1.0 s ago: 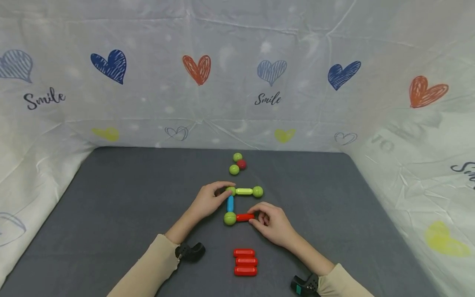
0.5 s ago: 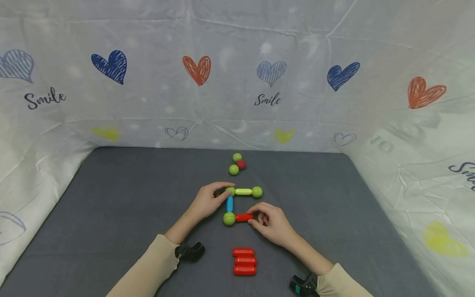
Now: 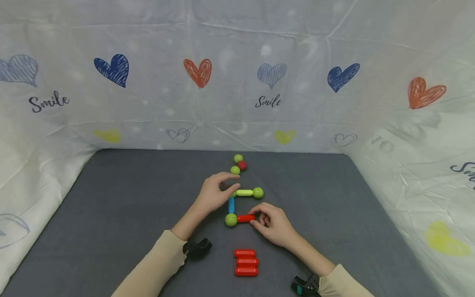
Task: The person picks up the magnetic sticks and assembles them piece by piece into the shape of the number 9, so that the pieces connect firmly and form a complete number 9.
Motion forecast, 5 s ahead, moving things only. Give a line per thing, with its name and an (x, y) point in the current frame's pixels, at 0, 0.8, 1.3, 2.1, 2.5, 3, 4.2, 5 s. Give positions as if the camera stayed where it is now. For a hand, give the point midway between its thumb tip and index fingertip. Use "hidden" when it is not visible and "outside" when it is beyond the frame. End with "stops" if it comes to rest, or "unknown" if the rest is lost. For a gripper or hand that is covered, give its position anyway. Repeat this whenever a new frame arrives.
red magnetic stick: (245, 254) (245, 254) (245, 254) (245, 254) (244, 254) (247, 249) (266, 202) (258, 205)
left hand: (238, 183) (252, 191) stops
right hand: (247, 220) (247, 220) (248, 219) (244, 245) (244, 250) (244, 251) (264, 204) (257, 208)

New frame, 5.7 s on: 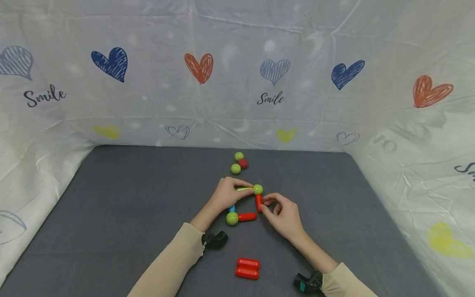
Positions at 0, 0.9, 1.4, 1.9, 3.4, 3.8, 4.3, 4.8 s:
green magnetic ball: (235, 169) (235, 169) (235, 169) (248, 173) (261, 217) stops
left hand: (252, 189) (252, 190) (252, 190) (252, 190) (244, 176) (243, 210) (245, 220) (245, 218)
right hand: (260, 204) (235, 166) (231, 168) (244, 174) (258, 220) stops

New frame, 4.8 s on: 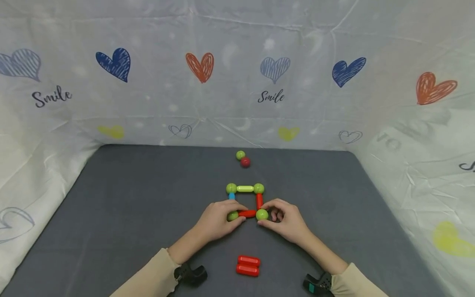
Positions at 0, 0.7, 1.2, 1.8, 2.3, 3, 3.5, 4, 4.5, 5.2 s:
magnetic stick and ball assembly: (237, 198) (238, 198) (237, 197) (236, 198) (237, 198) (237, 198) (238, 198) (237, 197) (236, 195) (233, 185)
red magnetic stick: (248, 214) (247, 215) (248, 216) (247, 216) (248, 216) (247, 216) (247, 216) (248, 216) (246, 213) (242, 201)
red magnetic stick: (260, 201) (259, 201) (260, 201) (259, 201) (260, 201) (260, 201) (260, 201) (261, 200) (259, 197) (255, 188)
green magnetic ball: (262, 215) (262, 214) (263, 215) (262, 215) (262, 216) (262, 215) (263, 215) (262, 215) (260, 211) (257, 200)
left hand: (245, 216) (243, 209) (232, 200) (231, 201) (232, 201) (232, 200) (232, 201) (232, 201) (230, 198) (227, 188)
right hand: (258, 217) (258, 216) (260, 214) (258, 187) (257, 189) (257, 189) (257, 202) (257, 202) (255, 199) (252, 189)

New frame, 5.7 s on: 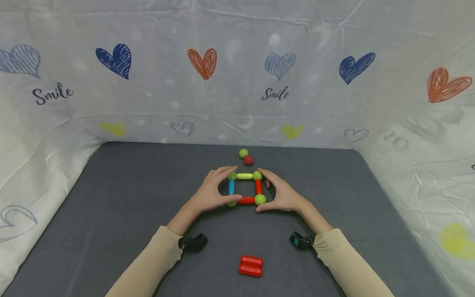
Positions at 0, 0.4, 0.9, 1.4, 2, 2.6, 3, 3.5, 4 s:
red magnetic stick: (252, 262) (252, 262) (252, 262) (252, 262) (253, 260) (265, 232) (270, 216) (271, 213) (270, 211)
right hand: (255, 188) (256, 188) (267, 183) (255, 240) (252, 263) (263, 235) (269, 220) (269, 217) (269, 216)

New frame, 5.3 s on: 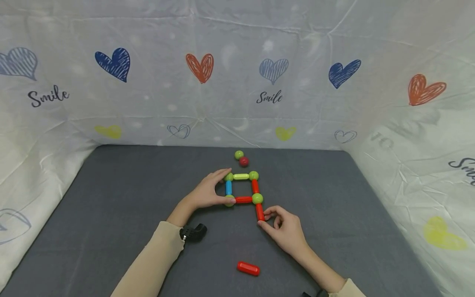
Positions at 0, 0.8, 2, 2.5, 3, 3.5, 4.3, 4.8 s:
red magnetic ball: (244, 162) (244, 162) (244, 161) (245, 160) (258, 168) (271, 205) (266, 229) (265, 228)
right hand: (259, 220) (260, 217) (242, 159) (243, 160) (257, 169) (269, 206) (264, 230) (263, 230)

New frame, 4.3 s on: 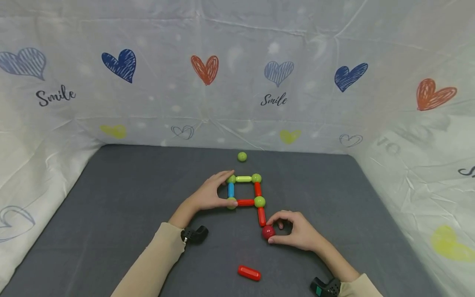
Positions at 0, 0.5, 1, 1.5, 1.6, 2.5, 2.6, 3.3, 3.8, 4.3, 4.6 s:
left hand: (234, 186) (252, 191) (263, 210) (261, 213) (261, 214) (262, 215) (261, 215) (262, 198) (226, 188) (232, 190) (232, 190)

